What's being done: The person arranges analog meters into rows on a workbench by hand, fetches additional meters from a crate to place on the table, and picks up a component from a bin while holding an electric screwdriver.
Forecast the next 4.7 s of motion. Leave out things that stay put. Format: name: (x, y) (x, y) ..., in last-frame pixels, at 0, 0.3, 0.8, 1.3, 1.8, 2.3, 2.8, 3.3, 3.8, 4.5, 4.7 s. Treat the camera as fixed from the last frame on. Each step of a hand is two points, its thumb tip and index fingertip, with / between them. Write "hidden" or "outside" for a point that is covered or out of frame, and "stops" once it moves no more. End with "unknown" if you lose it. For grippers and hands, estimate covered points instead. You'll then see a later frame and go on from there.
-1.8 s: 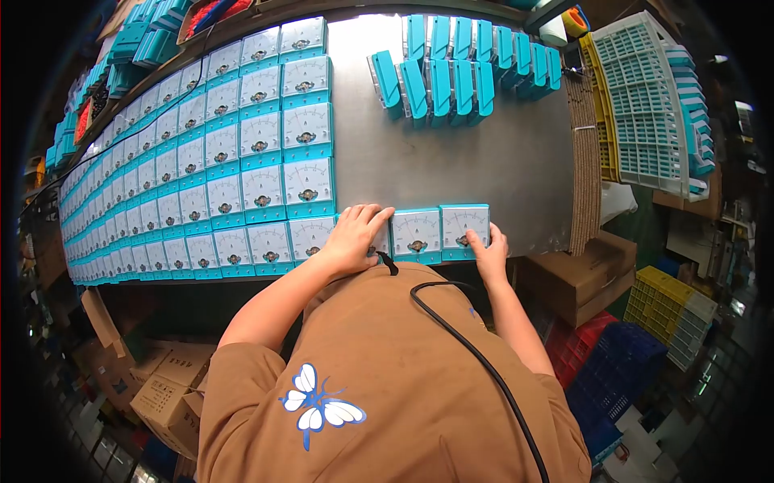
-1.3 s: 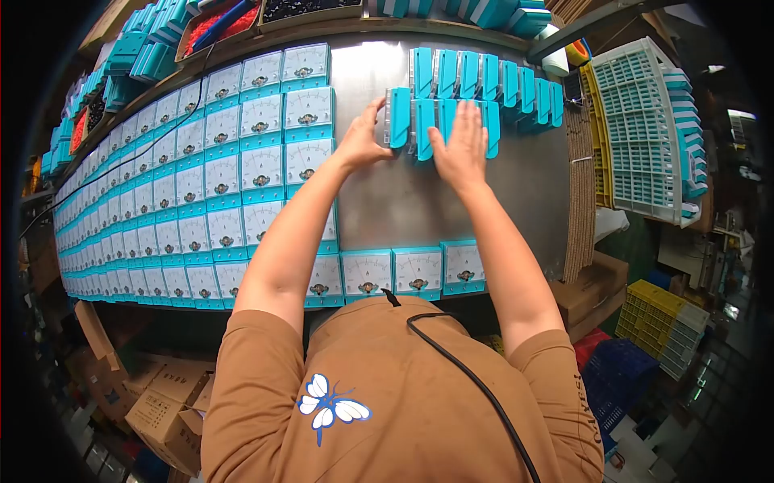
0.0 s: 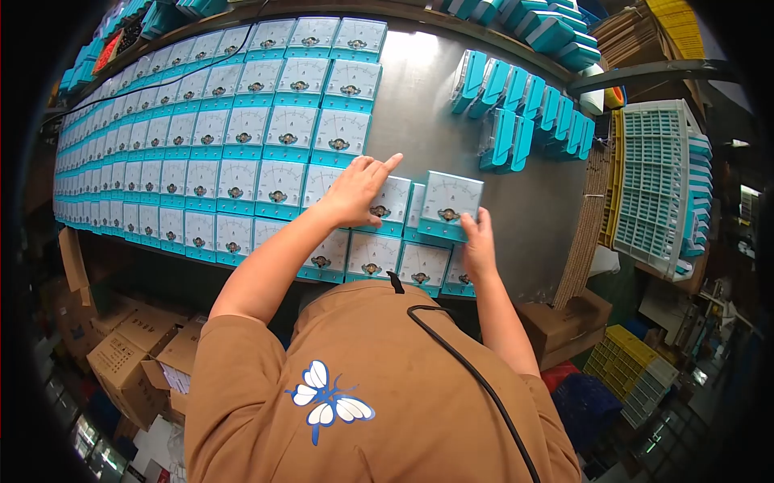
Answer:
teal analog meter: (416, 208) (433, 214) stops
teal analog meter: (450, 205) (482, 222) stops
teal analog meter: (497, 138) (497, 138) (500, 140) (395, 152) stops
teal analog meter: (520, 144) (520, 144) (525, 136) (447, 155) stops
teal analog meter: (468, 80) (468, 80) (468, 80) (468, 80) (472, 81) (407, 96) (403, 95) (403, 95) (403, 95) hidden hidden
teal analog meter: (490, 87) (490, 87) (490, 87) (490, 87) (500, 78) (473, 75) (451, 109) stops
teal analog meter: (513, 91) (513, 91) (513, 91) (513, 91) (505, 80) (495, 68) (431, 33) (407, 44) stops
teal analog meter: (531, 98) (531, 98) (531, 98) (531, 98) (531, 98) (531, 98) (531, 98) (531, 98) (482, 51) (461, 63) (461, 63)
teal analog meter: (548, 109) (548, 109) (548, 109) (548, 109) (548, 109) (548, 109) (548, 109) (548, 109) (542, 105) (489, 168) (489, 168)
teal analog meter: (562, 120) (562, 120) (562, 120) (562, 120) (562, 120) (562, 120) (562, 120) (562, 120) (562, 107) (521, 149) (496, 118)
left hand: (377, 212)/(399, 155) (397, 151)/(410, 117) (492, 155)/(498, 109) (397, 160)/(415, 122) (463, 92)/(463, 56) (398, 106)/(415, 67) (393, 113)/(387, 77) (468, 88)/(468, 66) (476, 60)/(486, 27) (464, 82)/(470, 49) (463, 81)/(472, 48)
right hand: (465, 215)/(469, 204) (493, 230)/(503, 223) (511, 136)/(539, 132) (464, 157)/(478, 147) (487, 69)/(536, 74) (476, 83)/(507, 66) (446, 32)/(468, 42) (548, 103)/(579, 104) (533, 107)/(578, 111) (539, 147)/(536, 147) (507, 117)/(525, 120)

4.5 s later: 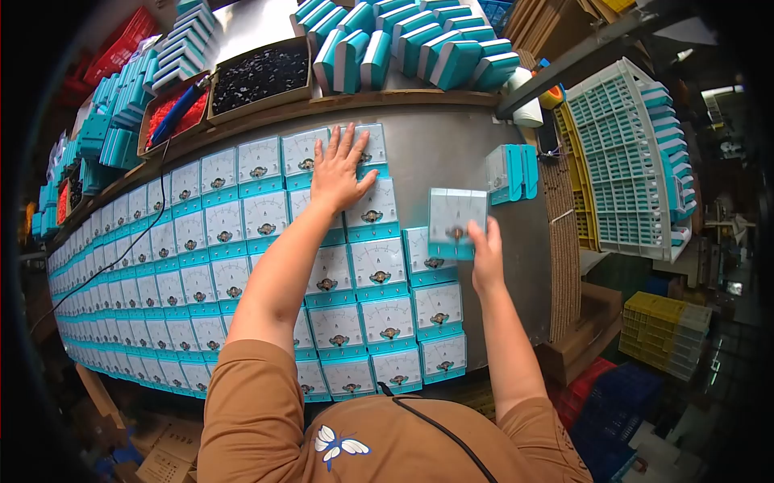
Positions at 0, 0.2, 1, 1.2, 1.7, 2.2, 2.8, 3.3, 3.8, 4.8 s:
teal analog meter: (457, 222) (425, 191) (421, 199) (421, 199) (421, 199) (421, 199) hidden hidden hidden hidden
teal analog meter: (507, 173) (507, 173) (395, 142) (411, 142) (411, 142) (411, 142) hidden hidden hidden hidden
teal analog meter: (530, 171) (530, 171) (426, 132) (471, 135) (463, 147) (463, 147) hidden hidden hidden hidden
right hand: (472, 223)/(472, 216) (432, 193)/(455, 182) (434, 125)/(436, 131) (482, 128)/(487, 128) (412, 164)/(416, 133) (426, 176)/(447, 138) (392, 352)/(370, 333) (378, 366)/(371, 335) (300, 481)/(291, 477) outside

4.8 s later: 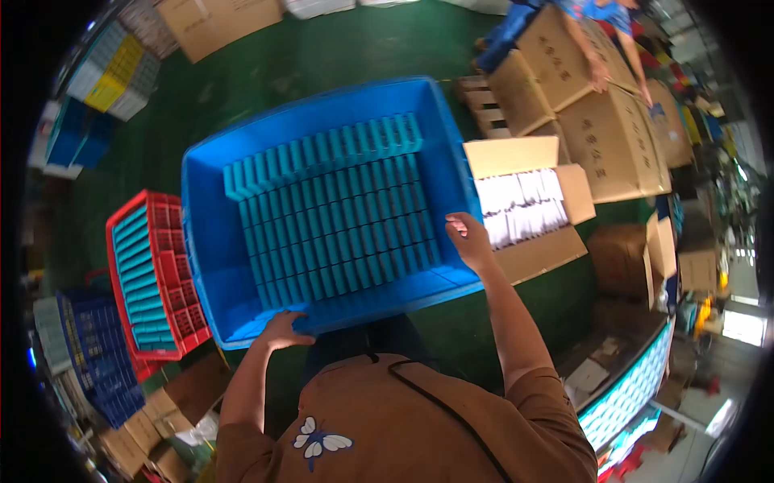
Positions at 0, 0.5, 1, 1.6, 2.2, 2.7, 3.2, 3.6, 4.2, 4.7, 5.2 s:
row of teal analog meters: (357, 142) (358, 142) (361, 144) (367, 169) (370, 187) (360, 205) (374, 254) (455, 472) outside outside outside
left hand: (308, 338)/(303, 316) (313, 158)/(305, 145) (325, 155)/(303, 147) (330, 166)/(308, 146) (334, 180)/(311, 162) (316, 208)/(285, 193) (292, 258)/(247, 218) (421, 465)/(429, 454) outside outside outside
right hand: (447, 226)/(448, 217) (399, 139)/(411, 119) (392, 137)/(416, 130) (399, 175)/(432, 172) (403, 194)/(434, 191) (399, 216)/(437, 203) (431, 322)/(496, 318) outside outside outside outside

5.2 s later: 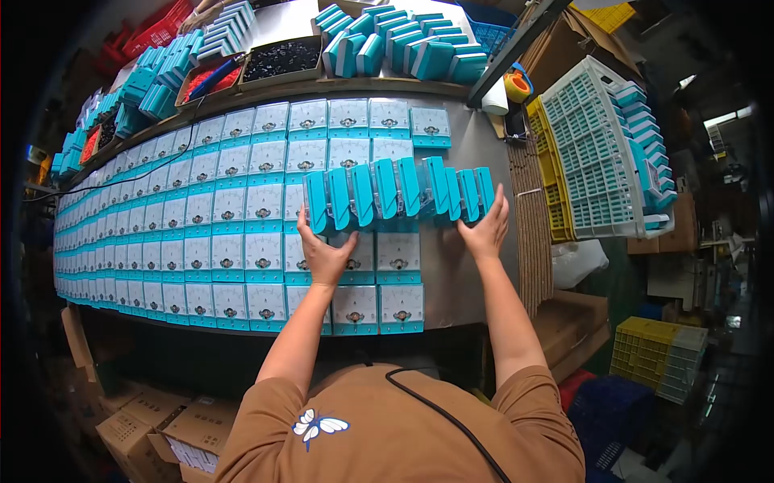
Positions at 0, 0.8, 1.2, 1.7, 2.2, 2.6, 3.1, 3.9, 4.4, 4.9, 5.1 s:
row of teal analog meters: (399, 193) (358, 195) stops
teal analog meter: hidden (425, 174) (448, 200) (448, 200) (448, 200) (448, 200) (448, 200) (448, 200) (448, 200) (442, 201) (440, 243)
teal analog meter: hidden (485, 206) (500, 236) (449, 288) (448, 285) (445, 297) hidden hidden hidden (443, 296) (443, 296)
teal analog meter: hidden (496, 199) (510, 265) (489, 282) (483, 294) stops
teal analog meter: hidden (521, 196) (523, 240) (523, 286) (527, 279) (525, 291) hidden hidden (514, 284) (518, 290) (518, 290)
left hand: (353, 233)/(303, 210) (456, 193)/(462, 170) (486, 247)/(511, 216) (468, 300)/(478, 256) (476, 300)/(481, 262) (470, 311)/(474, 277) (465, 319)/(472, 277) (452, 282)/(453, 271) (456, 289)/(456, 260) (400, 218)/(419, 161) (403, 217)/(423, 158)
right hand: (459, 218)/(501, 187) (492, 216)/(514, 193) (525, 277)/(534, 262) (507, 297)/(526, 281) (535, 279)/(536, 266) (536, 289)/(537, 277) (508, 282)/(521, 264) (450, 268)/(463, 241) (516, 282)/(533, 265) (447, 221)/(453, 174) (452, 255)/(444, 211)

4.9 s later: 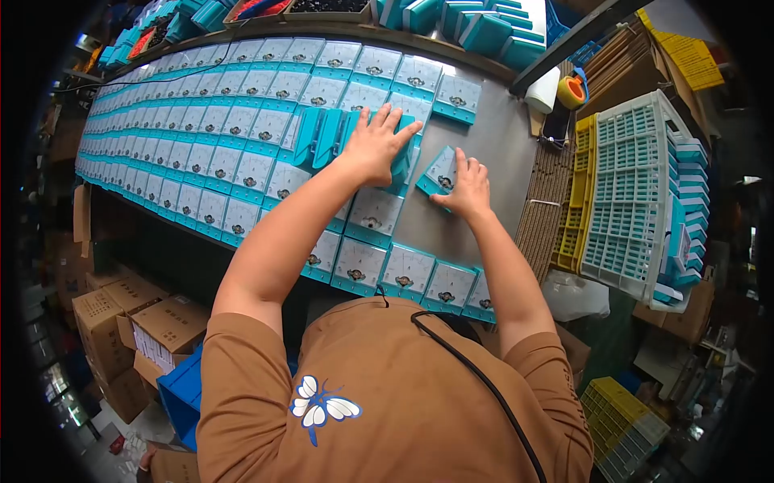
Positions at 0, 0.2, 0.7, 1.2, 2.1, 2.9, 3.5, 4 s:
teal analog meter: (443, 175) (423, 217) stops
teal analog meter: hidden hidden (429, 178) (465, 240) stops
teal analog meter: hidden hidden hidden (386, 148) (439, 170) stops
teal analog meter: hidden hidden hidden hidden (359, 145) (451, 127) stops
teal analog meter: hidden hidden hidden hidden hidden (309, 135) (344, 135) (501, 138)
teal analog meter: hidden hidden hidden hidden hidden (333, 135) (377, 132) (482, 187)
left hand: (382, 176)/(419, 123) (385, 176)/(423, 120) (397, 178)/(418, 114) (370, 170)/(406, 121) (334, 160)/(370, 106) (303, 148)/(315, 94) (340, 151)/(344, 101) (499, 151)/(516, 117)
right hand: (439, 198)/(461, 151) (430, 234)/(436, 185) (438, 176)/(443, 164) (473, 245)/(500, 231) (434, 167)/(464, 149) (470, 122)/(477, 128) (355, 145)/(379, 128) (486, 196)/(508, 190)

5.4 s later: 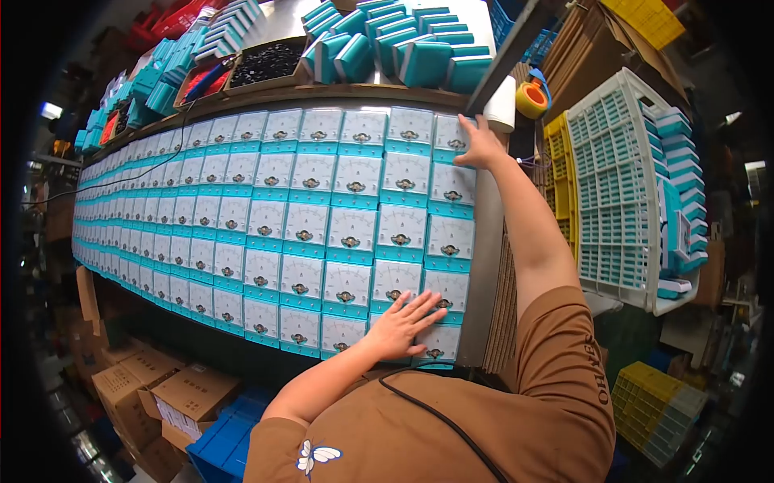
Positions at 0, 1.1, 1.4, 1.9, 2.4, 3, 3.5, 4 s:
left hand: (424, 348)/(445, 309) (339, 392)/(326, 375) (287, 406)/(277, 391) (244, 443)/(242, 434) unknown
right hand: (456, 164)/(461, 114) (377, 270)/(359, 240) (359, 274)/(363, 241) (232, 376)/(234, 352) (213, 360)/(198, 347) (226, 329)/(213, 313) (271, 308)/(262, 288) (319, 280)/(317, 252)

